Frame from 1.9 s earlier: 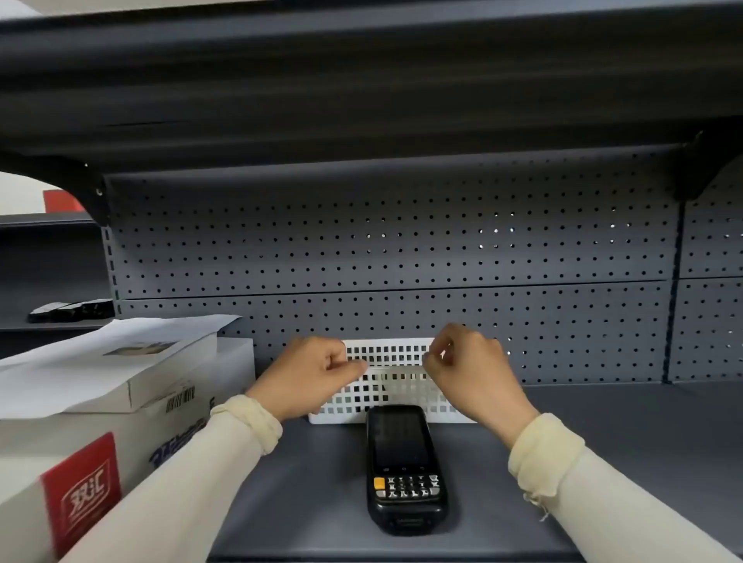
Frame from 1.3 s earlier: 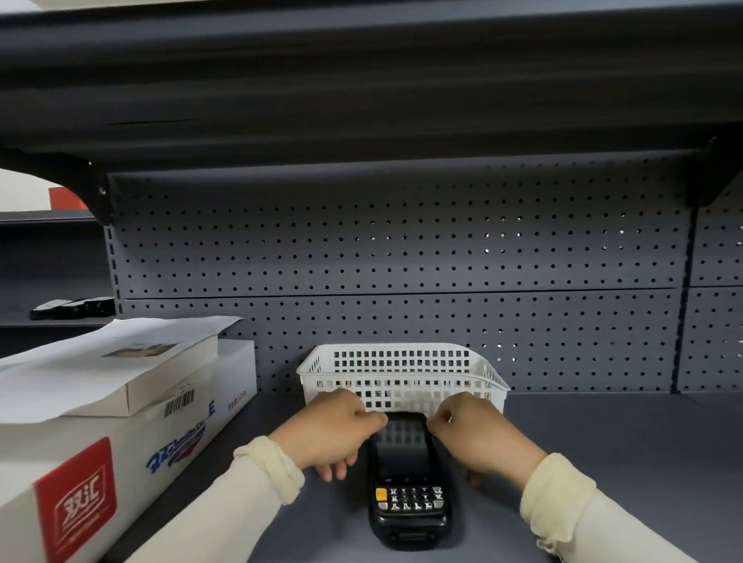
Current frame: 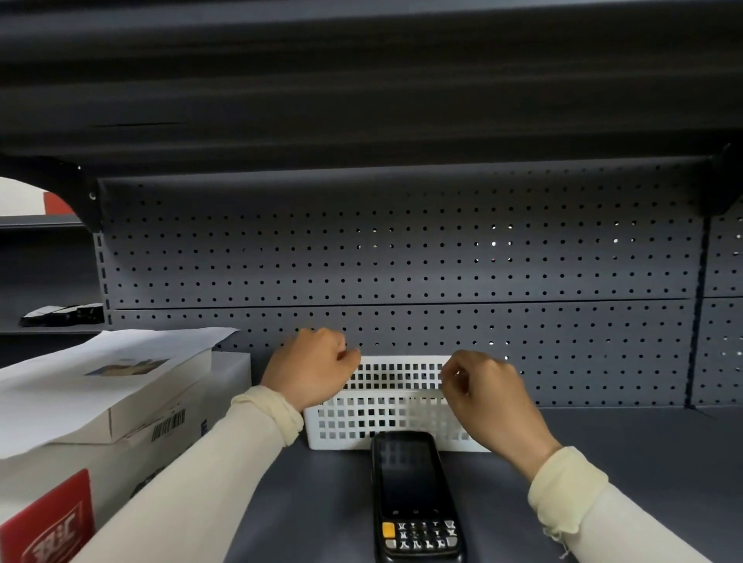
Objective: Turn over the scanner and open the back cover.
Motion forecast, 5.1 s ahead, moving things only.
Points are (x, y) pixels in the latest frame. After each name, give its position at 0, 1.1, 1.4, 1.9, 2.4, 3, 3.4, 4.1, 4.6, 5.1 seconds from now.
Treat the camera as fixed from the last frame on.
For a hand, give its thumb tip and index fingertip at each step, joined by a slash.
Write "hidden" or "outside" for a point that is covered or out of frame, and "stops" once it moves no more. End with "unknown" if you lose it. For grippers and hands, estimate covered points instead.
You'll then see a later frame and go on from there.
black handheld scanner: (414, 499) (414, 499) (417, 509) (397, 505) (368, 485) (397, 488) (409, 499) (413, 512) (414, 520) (416, 522)
black scanner back cover: hidden hidden hidden hidden hidden (405, 484) (410, 494) (413, 504) (414, 510) (413, 511)
left hand: (356, 343)/(329, 360) (389, 454)/(369, 482) (407, 456)/(371, 482) (441, 462)/(383, 484) (396, 430)/(392, 457) (382, 437)/(407, 456) (385, 454)/(398, 472) (383, 469)/(369, 490) (390, 468)/(360, 490) (384, 463)/(391, 456)
right hand: (449, 372)/(443, 380) (451, 456)/(458, 480) (450, 462)/(446, 490) (434, 416)/(419, 453) (409, 439)/(394, 450) (406, 435)/(398, 434) (413, 440)/(413, 431) (413, 448)/(415, 456) (417, 457)/(422, 468) (422, 460)/(410, 442)

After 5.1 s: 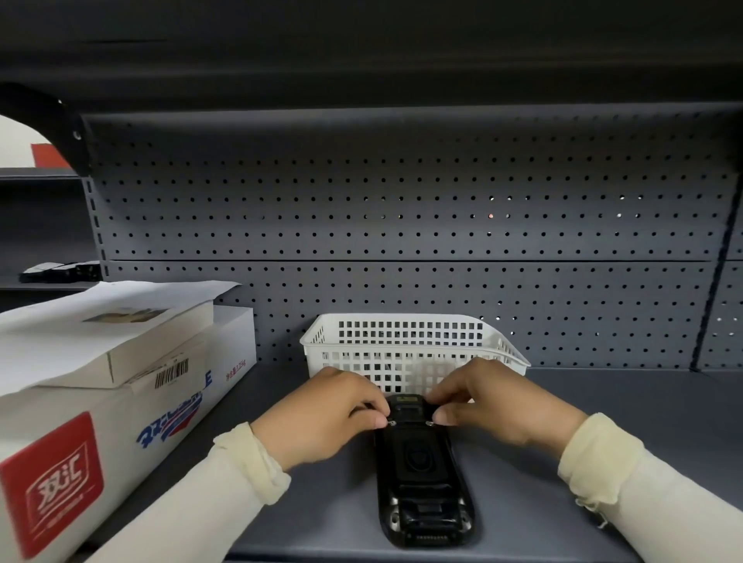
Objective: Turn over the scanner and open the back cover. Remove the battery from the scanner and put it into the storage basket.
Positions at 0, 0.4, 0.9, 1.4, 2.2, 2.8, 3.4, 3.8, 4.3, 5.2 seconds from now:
black scanner back cover: (420, 461) (420, 461) (420, 461) (420, 461) (420, 461) (420, 461) (420, 457) (417, 444) (398, 404) (314, 454)
left hand: (391, 415)/(396, 409) (391, 407)/(393, 412) (382, 405)/(389, 411) (385, 403)/(388, 401) (362, 412)/(397, 400) (366, 429)/(395, 399) (386, 417)/(391, 394) (397, 416)/(393, 392) (375, 374)/(375, 357) (299, 428)/(304, 418)
right hand: (428, 413)/(416, 396) (428, 408)/(416, 395) (425, 404)/(427, 411) (433, 398)/(416, 399) (463, 418)/(421, 404) (466, 423)/(422, 406) (445, 405)/(422, 399) (436, 406)/(422, 397) (415, 365)/(408, 358) (407, 380)/(395, 381)

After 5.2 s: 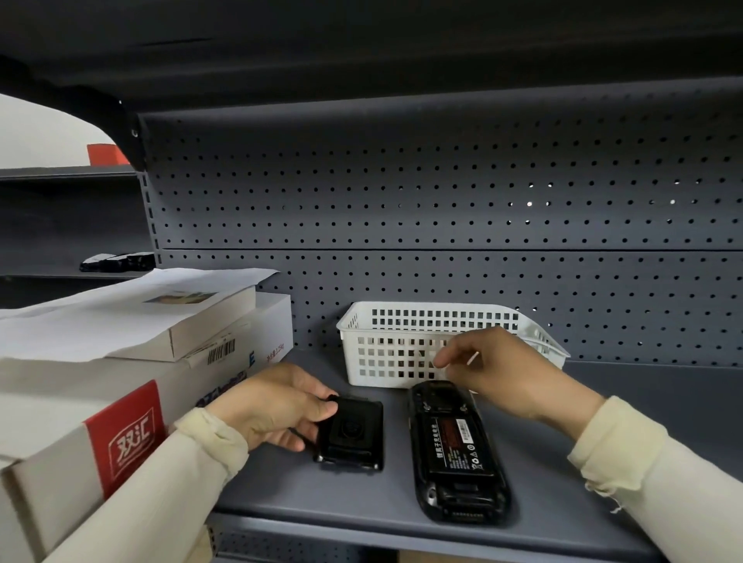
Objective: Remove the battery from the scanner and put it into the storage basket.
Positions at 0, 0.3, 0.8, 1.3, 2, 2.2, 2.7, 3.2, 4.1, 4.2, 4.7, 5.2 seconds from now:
black labelled battery: (455, 443) (455, 443) (455, 443) (459, 445) (456, 444) (456, 444) (456, 441) (456, 439) (456, 437) (456, 437) (458, 412) (443, 366)
left hand: (336, 408)/(341, 399) (335, 406)/(331, 397) (413, 397)/(418, 380) (457, 490)/(447, 399) (449, 470)/(443, 398) (447, 470)/(440, 406) (447, 468)/(440, 398) (443, 468)/(424, 413) (453, 459)/(450, 398) (453, 459)/(452, 398) (457, 453)/(458, 380) (445, 403)/(444, 347)
right hand: (441, 366)/(430, 366) (458, 413)/(443, 407) (463, 446)/(442, 406) (480, 475)/(444, 418) (468, 470)/(450, 424) (465, 455)/(445, 412) (481, 478)/(446, 418) (478, 472)/(445, 421) (481, 473)/(454, 424) (483, 474)/(454, 424) (486, 445)/(455, 392) (463, 396)/(439, 349)

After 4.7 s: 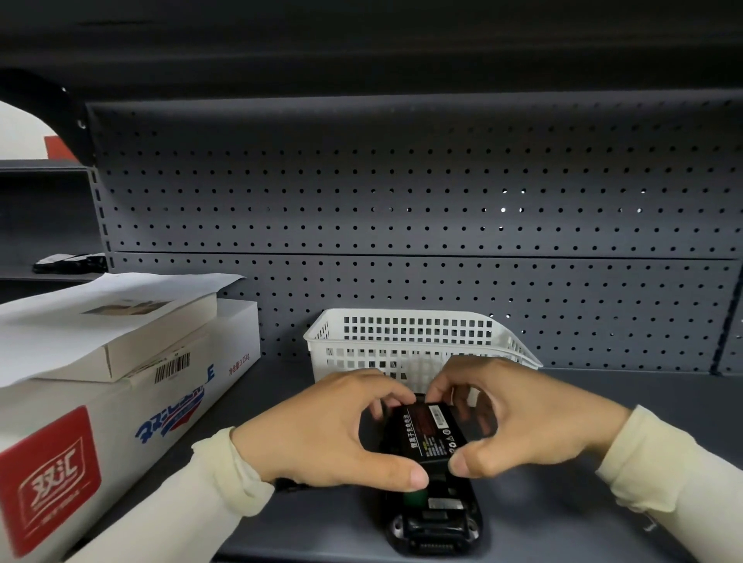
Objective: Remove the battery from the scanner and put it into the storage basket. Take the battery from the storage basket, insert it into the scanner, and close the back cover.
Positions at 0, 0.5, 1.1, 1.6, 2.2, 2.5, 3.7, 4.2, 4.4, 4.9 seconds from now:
black labelled battery: (427, 433) (411, 384) (351, 310) (354, 326) hidden hidden hidden hidden hidden hidden
black labelled battery: hidden hidden hidden hidden hidden hidden hidden (404, 290) (408, 284) (415, 348)
left hand: (426, 479)/(429, 395) (413, 425)/(415, 361) (364, 327)/(353, 309) (353, 339)/(347, 325) (348, 352)/(343, 346) (345, 351)/(341, 343) (376, 347)/(376, 356) (404, 316)/(400, 285) (408, 310)/(406, 277) (418, 381)/(417, 328)
right hand: (456, 469)/(426, 409) (432, 417)/(408, 363) (425, 308)/(423, 293) (420, 310)/(406, 314) (425, 314)/(414, 316) (429, 314)/(418, 317) (438, 313)/(427, 313) (437, 291)/(424, 279) (435, 288)/(423, 263) (428, 377)/(421, 331)

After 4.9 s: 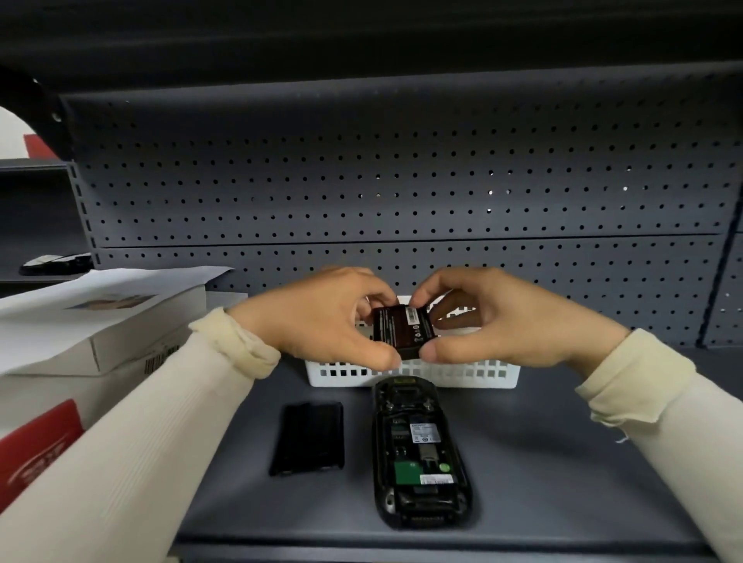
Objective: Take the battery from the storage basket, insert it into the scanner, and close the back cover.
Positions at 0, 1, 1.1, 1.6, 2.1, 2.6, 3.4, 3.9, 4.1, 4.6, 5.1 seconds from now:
black scanner back cover: (309, 438) (309, 438) (309, 438) (309, 438) (309, 438) (309, 438) (309, 438) (314, 439) (314, 408) (418, 407) (416, 421)
black labelled battery: (403, 330) (413, 434) (414, 436) (416, 442) (417, 441) (415, 443) (415, 442) (415, 442) (415, 442) hidden hidden
left hand: (406, 361)/(406, 311) (409, 471)/(411, 397) (410, 470)/(412, 395) (408, 469)/(416, 401) (410, 472)/(410, 413) (404, 462)/(415, 423) (336, 437)/(343, 376) (317, 477)/(326, 397) (327, 449)/(330, 366) (432, 454)/(424, 355) (412, 425)/(413, 383)
right hand: (416, 358)/(408, 313) (434, 466)/(424, 413) (437, 469)/(424, 414) (438, 474)/(416, 423) (437, 476)/(421, 430) (433, 464)/(436, 447) (433, 465)/(434, 445) (439, 467)/(426, 433) (429, 404)/(421, 394) (416, 368)/(414, 364) (414, 390)/(415, 383)

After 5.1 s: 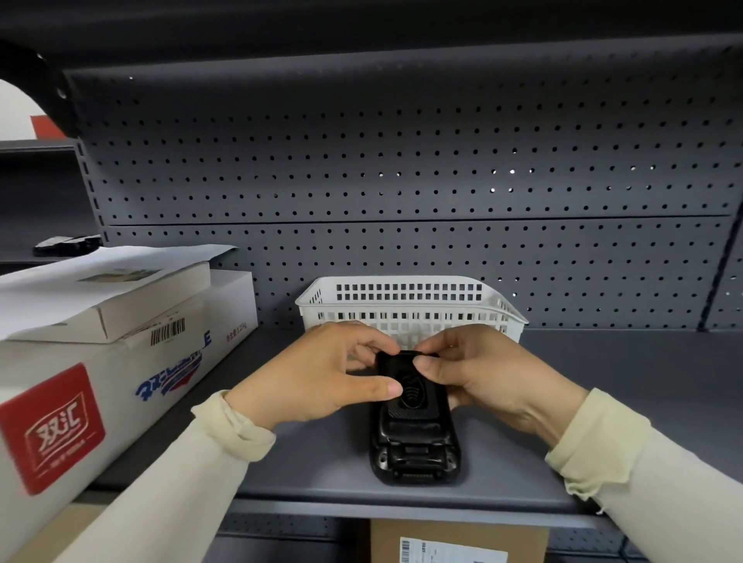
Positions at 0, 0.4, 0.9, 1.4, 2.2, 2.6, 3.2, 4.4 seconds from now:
black scanner back cover: (412, 392) (411, 401) (410, 405) stops
left hand: (407, 394)/(410, 356) (402, 394)/(408, 361) (399, 397)/(404, 371) (397, 393)/(399, 386) (397, 393)/(399, 372) (398, 396)/(396, 375) (397, 394)/(392, 374) (396, 389)/(392, 369)
right hand: (410, 363)/(412, 357) (411, 363)/(406, 353) (409, 371)/(401, 358) (408, 379)/(412, 364) (414, 390)/(413, 375) (413, 393)/(415, 375) (412, 393)/(420, 378) (416, 385)/(421, 372)

